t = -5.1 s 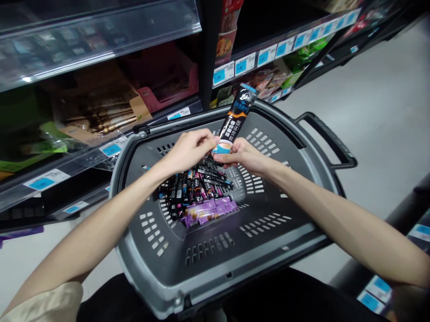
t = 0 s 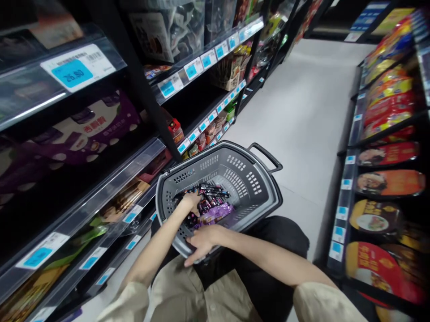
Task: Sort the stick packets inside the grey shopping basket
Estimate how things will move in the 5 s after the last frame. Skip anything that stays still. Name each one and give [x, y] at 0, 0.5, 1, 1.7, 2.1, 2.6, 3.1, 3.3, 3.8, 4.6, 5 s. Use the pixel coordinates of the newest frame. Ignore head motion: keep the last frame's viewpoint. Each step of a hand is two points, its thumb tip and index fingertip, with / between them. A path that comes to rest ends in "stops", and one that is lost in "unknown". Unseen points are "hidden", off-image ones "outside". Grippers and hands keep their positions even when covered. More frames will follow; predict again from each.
black and blue stick packets: hidden hidden hidden [206, 179] [214, 169] [202, 173] [201, 172] [201, 173] [204, 176] [204, 180] [203, 181]
left hand: [196, 217]/[201, 203] [196, 215]/[201, 207] [198, 183]/[203, 182] [201, 173]/[200, 167] [204, 180]/[199, 179] [202, 180]/[204, 179] [201, 173]/[201, 177] [200, 171]/[200, 176] [200, 172]/[199, 181] [201, 174]/[199, 181] [203, 175]/[199, 184]
right hand: [189, 273]/[193, 246] [211, 208]/[214, 199] [217, 193]/[218, 180] [212, 182]/[209, 178] [217, 157]/[222, 153] [202, 167]/[204, 170] [201, 174]/[205, 174] [203, 172]/[205, 175] [206, 173]/[207, 177] [209, 176]/[208, 181] [208, 178]/[208, 184]

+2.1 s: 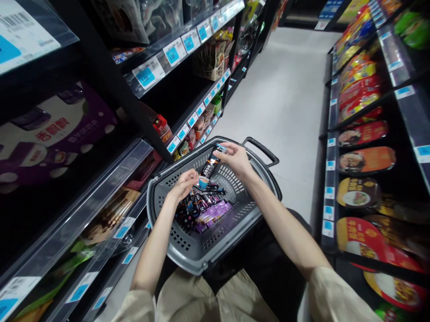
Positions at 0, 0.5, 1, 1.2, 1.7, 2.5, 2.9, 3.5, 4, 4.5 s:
black and blue stick packets: [210, 166] [197, 172] [196, 172] [196, 173] [200, 176] [200, 180] [199, 181] [200, 180] [202, 181] [204, 180]
left hand: [200, 180]/[194, 179] [198, 181]/[200, 179] [196, 172]/[197, 177] [196, 171]/[196, 176] [195, 171]/[195, 182] [197, 174]/[195, 182] [199, 175]/[195, 185] stops
right hand: [212, 153]/[217, 148] [197, 166]/[199, 169] [197, 174]/[201, 173] [198, 172]/[201, 174] [202, 172]/[203, 176] [205, 174]/[204, 180] [205, 177]/[205, 183] [201, 172]/[203, 180] [203, 172]/[204, 178] [206, 173]/[207, 177]

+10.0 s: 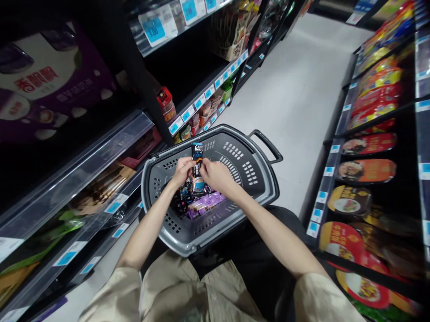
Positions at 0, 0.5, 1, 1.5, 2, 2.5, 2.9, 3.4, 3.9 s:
black and blue stick packets: [198, 168] [194, 169] [197, 169] [198, 169] [195, 169] [196, 168] [195, 168] [198, 162] [204, 159]
left hand: [197, 162]/[192, 169] [196, 161]/[189, 169] [197, 163]/[194, 170] [195, 163]/[190, 170] [194, 163]/[189, 171] [195, 162]/[190, 169] [195, 160]/[190, 168] [202, 158]/[197, 160] [206, 160]/[205, 167]

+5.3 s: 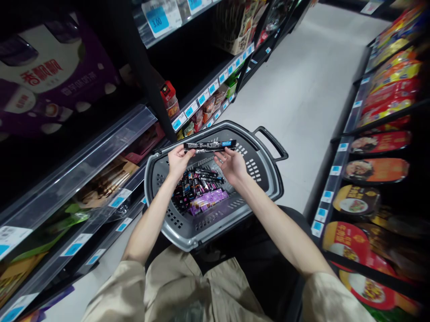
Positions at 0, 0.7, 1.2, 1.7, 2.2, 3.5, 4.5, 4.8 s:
black and blue stick packets: [210, 146] [207, 147] [205, 147] [206, 149] [208, 150] [207, 152] stops
left hand: [197, 150]/[193, 148] [200, 153]/[191, 148] [199, 153]/[190, 150] [199, 153]/[190, 148] [204, 157]/[197, 151] [204, 158]/[199, 159] [204, 158]/[197, 156] [205, 159]/[202, 149]
right hand: [224, 149]/[224, 149] [220, 151]/[220, 149] [220, 151]/[220, 150] [216, 157]/[220, 151] [213, 155]/[224, 149] [202, 157]/[205, 156] [200, 160]/[207, 158] [204, 156]/[211, 148]

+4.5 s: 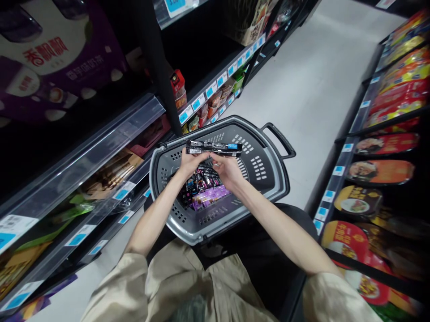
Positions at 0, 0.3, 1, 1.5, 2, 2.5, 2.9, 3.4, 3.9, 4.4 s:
black and blue stick packets: [214, 148] [214, 149] [216, 150] [217, 150] [216, 150] [215, 150] [214, 149] [217, 146] [220, 143] [223, 144]
left hand: [211, 153]/[204, 151] [214, 153]/[210, 143] [203, 143]/[207, 149] [204, 145]/[208, 148] [202, 147]/[210, 148] [201, 150]/[209, 146] [201, 150]/[207, 142] [203, 142]/[195, 129] [213, 154]/[215, 150] [219, 159]/[217, 157]
right hand: [209, 155]/[215, 153] [213, 151]/[219, 143] [217, 143]/[220, 145] [218, 144]/[222, 145] [217, 145]/[221, 144] [215, 148]/[220, 144] [213, 149]/[219, 144] [226, 140]/[223, 145] [218, 146]/[224, 143] [220, 146]/[224, 145]

